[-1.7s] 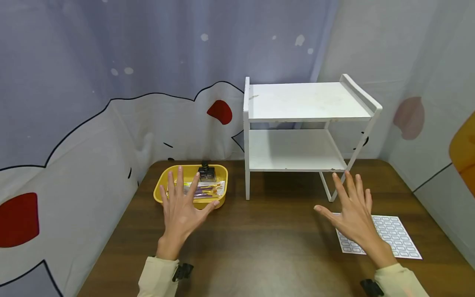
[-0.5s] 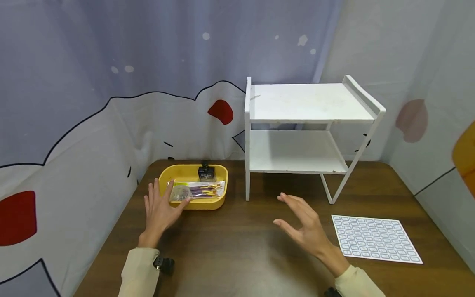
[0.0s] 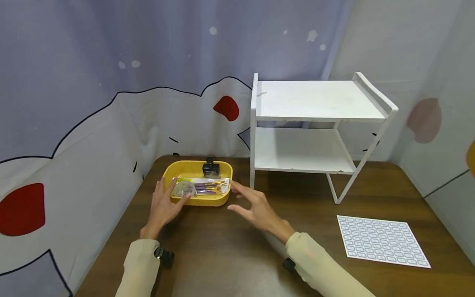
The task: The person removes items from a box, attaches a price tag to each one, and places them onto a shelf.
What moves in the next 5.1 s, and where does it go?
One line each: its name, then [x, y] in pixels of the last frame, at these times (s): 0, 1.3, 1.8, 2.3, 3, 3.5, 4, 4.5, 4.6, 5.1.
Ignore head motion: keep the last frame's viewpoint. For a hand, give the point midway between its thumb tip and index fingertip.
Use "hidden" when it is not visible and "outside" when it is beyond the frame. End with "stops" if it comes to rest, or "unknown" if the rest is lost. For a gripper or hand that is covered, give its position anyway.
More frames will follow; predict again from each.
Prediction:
right hand: [227, 194] [213, 164] [211, 165] [209, 164] [209, 164] [209, 164] [209, 163] [209, 163] [210, 162] [206, 159]

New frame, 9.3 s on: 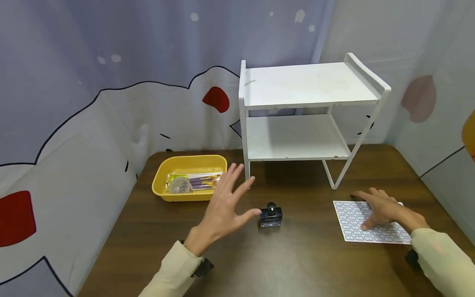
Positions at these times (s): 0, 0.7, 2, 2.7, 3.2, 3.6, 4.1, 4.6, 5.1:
sheet of price stickers: [375, 222] [367, 221] [361, 220] [367, 222] [360, 221] [352, 219] [344, 217] [337, 220] [337, 224]
left hand: [254, 194] [327, 252] unknown
right hand: [352, 210] [344, 211] [342, 211] [347, 203] [346, 201] [342, 199] [325, 196] [319, 197] [319, 198]

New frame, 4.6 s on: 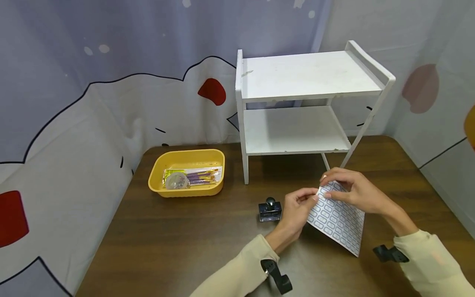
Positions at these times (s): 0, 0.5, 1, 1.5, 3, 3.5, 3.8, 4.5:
sheet of price stickers: [338, 215] [337, 219] [333, 215] [334, 214] [336, 214] [332, 206] [332, 205] [358, 223]
small white price tag: hidden hidden hidden hidden hidden [329, 184] [340, 181] [354, 173]
left hand: [316, 194] [317, 195] [315, 194] [316, 192] [319, 192] [315, 189] [315, 189] [326, 208]
right hand: [318, 191] [318, 193] [319, 191] [317, 191] [321, 188] [329, 185] [341, 181] [353, 174]

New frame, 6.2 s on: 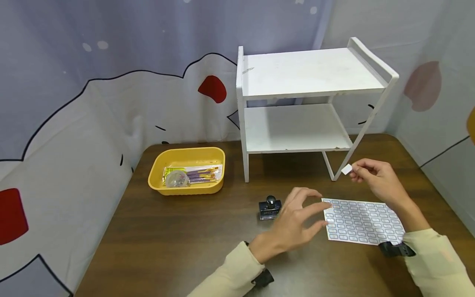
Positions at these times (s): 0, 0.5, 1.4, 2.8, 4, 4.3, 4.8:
dark perfume bottle: [270, 210] [270, 210] [269, 205] [283, 197] stops
small white price tag: [347, 169] [336, 176] [315, 188] [290, 186] [283, 190] stops
left hand: [324, 212] [270, 202] [266, 196] [275, 183] stops
right hand: [346, 170] [336, 176] [315, 187] [292, 186] [284, 191] stops

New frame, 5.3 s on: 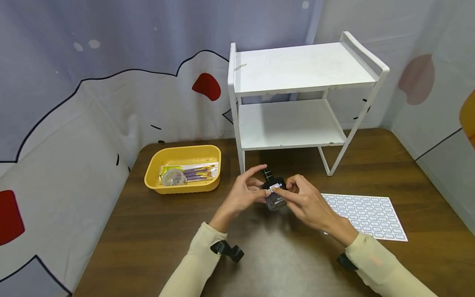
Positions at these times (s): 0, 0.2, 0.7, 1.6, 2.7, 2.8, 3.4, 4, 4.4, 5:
dark perfume bottle: [274, 191] [274, 191] [271, 191] [275, 195] [279, 198] [281, 198] [282, 195] [283, 194] [290, 185] [309, 147]
small white price tag: [275, 188] [274, 187] [271, 187] [275, 193] [280, 196] [281, 196] [282, 193] [283, 192] [290, 185] [310, 149]
left hand: [266, 179] [265, 178] [262, 178] [266, 181] [262, 170] [257, 164] [233, 126] [235, 119] stops
right hand: [278, 192] [278, 191] [278, 188] [277, 188] [280, 187] [280, 187] [283, 184] [284, 183] [291, 173] [312, 139]

